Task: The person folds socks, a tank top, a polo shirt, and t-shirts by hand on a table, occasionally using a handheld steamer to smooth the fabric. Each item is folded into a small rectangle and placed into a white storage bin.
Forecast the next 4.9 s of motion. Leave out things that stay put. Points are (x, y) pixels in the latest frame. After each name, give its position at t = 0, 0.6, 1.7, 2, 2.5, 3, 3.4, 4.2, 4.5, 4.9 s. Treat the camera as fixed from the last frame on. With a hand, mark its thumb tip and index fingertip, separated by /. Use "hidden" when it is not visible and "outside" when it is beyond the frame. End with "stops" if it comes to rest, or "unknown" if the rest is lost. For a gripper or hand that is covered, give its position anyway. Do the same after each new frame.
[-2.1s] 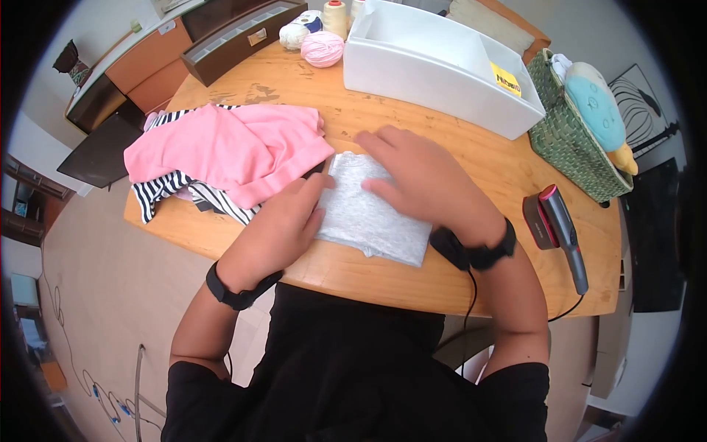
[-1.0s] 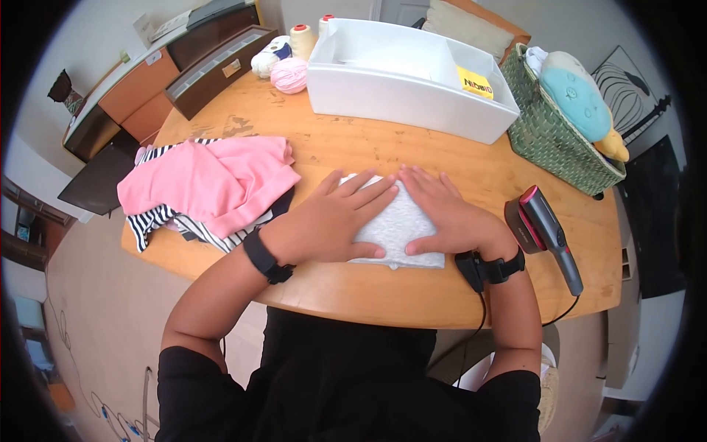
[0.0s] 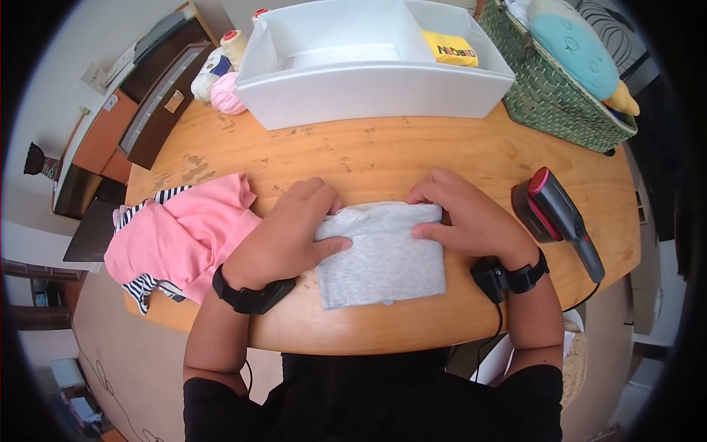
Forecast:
light gray folded garment: (381, 254) (383, 232) (397, 202) (389, 194) (368, 199) outside (364, 26) (355, 66) (371, 72) (377, 72)
left hand: (344, 242)/(333, 207) (345, 223)/(345, 176) (346, 206)/(344, 167) (333, 195)/(328, 169) (341, 192)/(317, 145) outside (360, 3)/outside (377, 62)/(378, 45) (378, 65)/(372, 54) (389, 59)/(384, 51)
right hand: (421, 235)/(415, 200) (421, 197)/(415, 163) (431, 187)/(429, 133) (435, 182)/(437, 126) (413, 186)/(413, 140) (416, 181)/(407, 142) (417, 184)/(402, 155) (415, 185)/(399, 165) stops

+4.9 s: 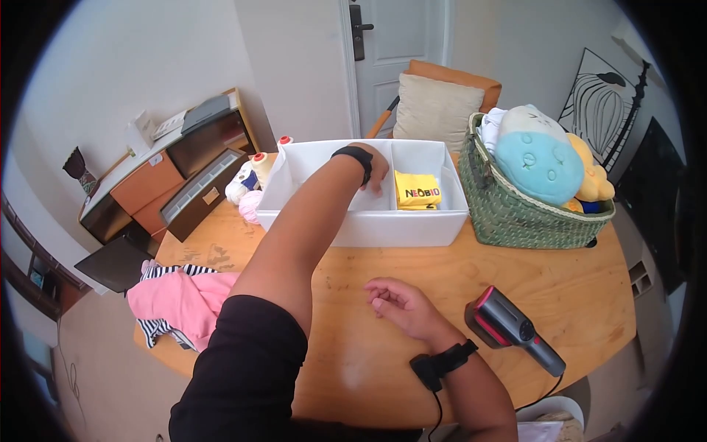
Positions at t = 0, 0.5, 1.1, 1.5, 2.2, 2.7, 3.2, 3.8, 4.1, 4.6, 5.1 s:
light gray folded garment: (370, 202) (342, 187) stops
pink polo shirt: (182, 302) (182, 302) (178, 326) (156, 342) outside outside outside (307, 375) (323, 363) (343, 364) (361, 367)
left hand: (377, 194)/(376, 185) (328, 184)/(334, 175) (204, 361)/(207, 337) (149, 302)/(149, 295) (205, 421)/(196, 386) outside outside (240, 274)/(246, 253) (297, 360)/(313, 314) (350, 346)/(360, 310) (399, 277)/(412, 289)
right hand: (375, 303)/(365, 289) (373, 304)/(364, 291) (368, 305)/(362, 293) (321, 331)/(315, 299) (359, 419)/(357, 411) outside outside (418, 293)/(418, 258) (421, 312)/(420, 276) (450, 301)/(460, 290) (432, 297)/(423, 275)

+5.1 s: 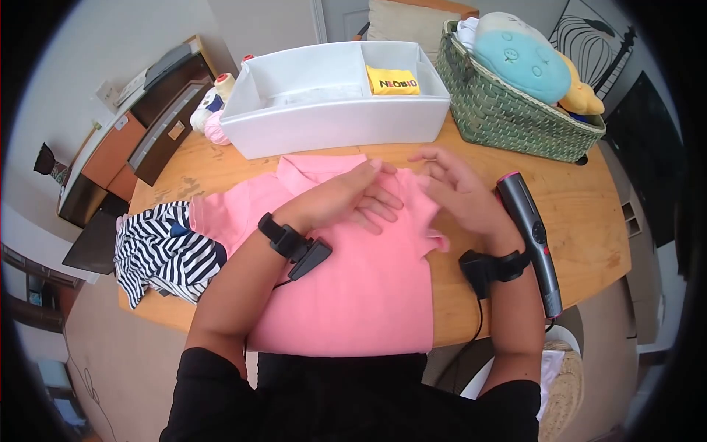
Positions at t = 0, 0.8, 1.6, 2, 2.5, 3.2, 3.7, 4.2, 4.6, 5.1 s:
pink polo shirt: (348, 265) (335, 264) (318, 265) (319, 266) (323, 265) (312, 274) (317, 275) (315, 285) (304, 257) (309, 252)
left hand: (381, 163)/(398, 184) (304, 165)/(305, 141) (202, 210)/(192, 196) (217, 204)/(217, 166) (269, 241)/(269, 206) (227, 353)/(242, 320) (242, 354)/(252, 354) (236, 353)/(237, 353) (219, 265)/(221, 277) (230, 264)/(221, 275)
right hand: (422, 180)/(408, 160) (410, 238)/(392, 200) (415, 236)/(404, 190) (415, 237)/(404, 190) (402, 242)/(405, 194) (398, 243)/(405, 194) (448, 357)/(430, 339) (425, 360)/(415, 351) (422, 280)/(428, 291) (425, 275)/(445, 293)

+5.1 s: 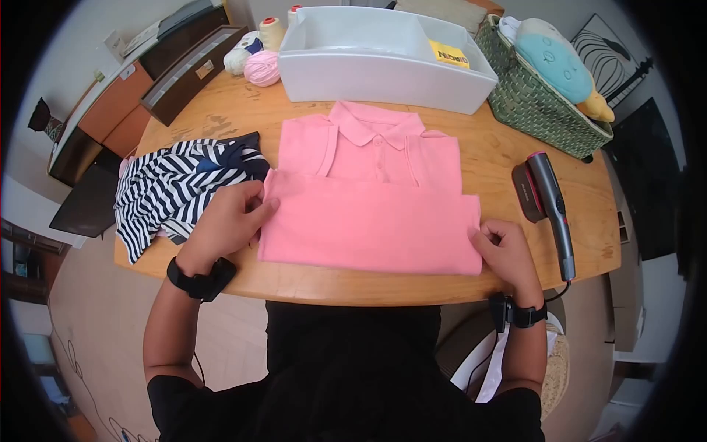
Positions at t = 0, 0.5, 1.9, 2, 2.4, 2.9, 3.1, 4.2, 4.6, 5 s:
pink polo shirt: (370, 193) (371, 195) (371, 197) (370, 196) (368, 233) (369, 227) (369, 228) (392, 231) (372, 232) (328, 224)
left hand: (276, 203)/(261, 215) (286, 222)/(282, 189) (298, 132)/(304, 121) (300, 130)/(302, 120) (257, 248)/(282, 236) (326, 250)/(340, 185) (325, 253)/(340, 187) (374, 261)/(387, 211) (334, 182)/(365, 194) (315, 203)/(316, 161)
right hand: (472, 228)/(487, 247) (430, 247)/(435, 194) (443, 146)/(444, 137) (454, 147)/(453, 137) (474, 260)/(468, 244) (403, 243)/(397, 185) (403, 248)/(399, 186) (463, 227)/(472, 217) (396, 192)/(394, 157) (345, 264)/(323, 207)

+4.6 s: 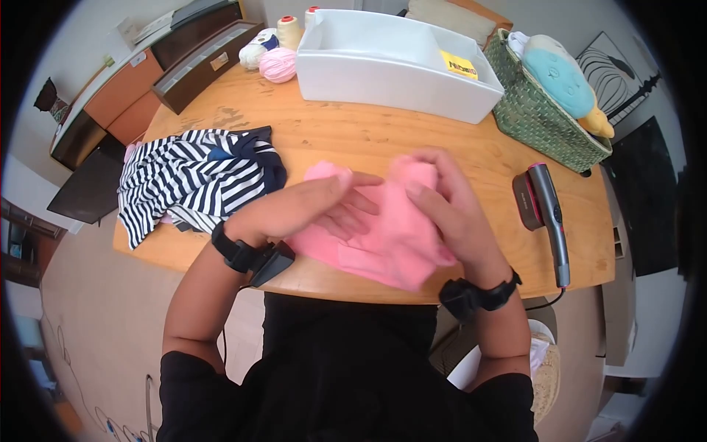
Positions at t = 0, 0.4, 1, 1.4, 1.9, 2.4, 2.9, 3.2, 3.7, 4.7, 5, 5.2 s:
pink polo shirt: (381, 227) (340, 218) (343, 216) (343, 218) (334, 192) outside (395, 45) (392, 54) (389, 57) (398, 62) (396, 63) (391, 62)
left hand: (349, 177)/(374, 192) (326, 197)/(329, 157) (319, 199)/(315, 151) (333, 200)/(317, 165) (327, 169)/(317, 131) outside (392, 26)/(385, 25) (381, 42)/(375, 38) (379, 51)/(372, 49) (409, 56)/(414, 49) (398, 59)/(399, 48) (374, 59)/(376, 50)
right hand: (408, 189)/(407, 157) (354, 256)/(337, 200) (363, 246)/(351, 195) (366, 250)/(351, 198) (407, 152)/(395, 142) (404, 143)/(395, 135) (409, 131)/(398, 127) stops

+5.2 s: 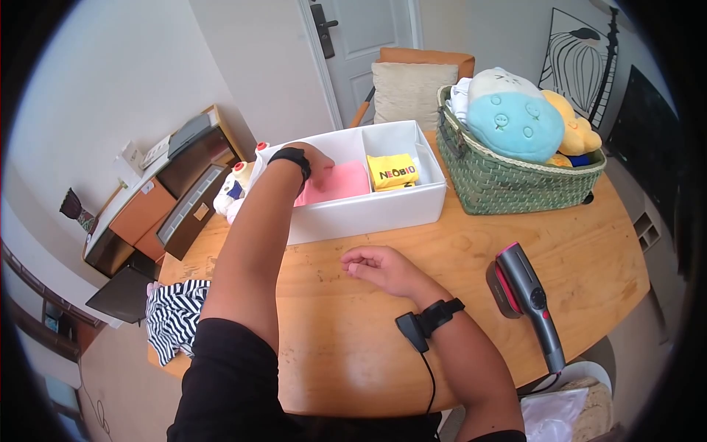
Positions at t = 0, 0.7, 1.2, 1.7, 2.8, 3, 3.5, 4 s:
navy and white striped long-sleeve shirt: (179, 317) (179, 317) (195, 334) (199, 331) (229, 351) (222, 366) outside outside
left hand: (319, 189)/(324, 172) (225, 256)/(231, 239) (215, 309)/(212, 298) (211, 304)/(214, 291) (292, 384)/(278, 362) (284, 373)/(283, 363) outside outside/(189, 402)
right hand: (350, 269)/(344, 262) (349, 268)/(343, 262) (350, 273)/(344, 264) (349, 275)/(344, 267) (323, 314)/(322, 302) (323, 333)/(323, 321) outside (502, 440)/(494, 427)

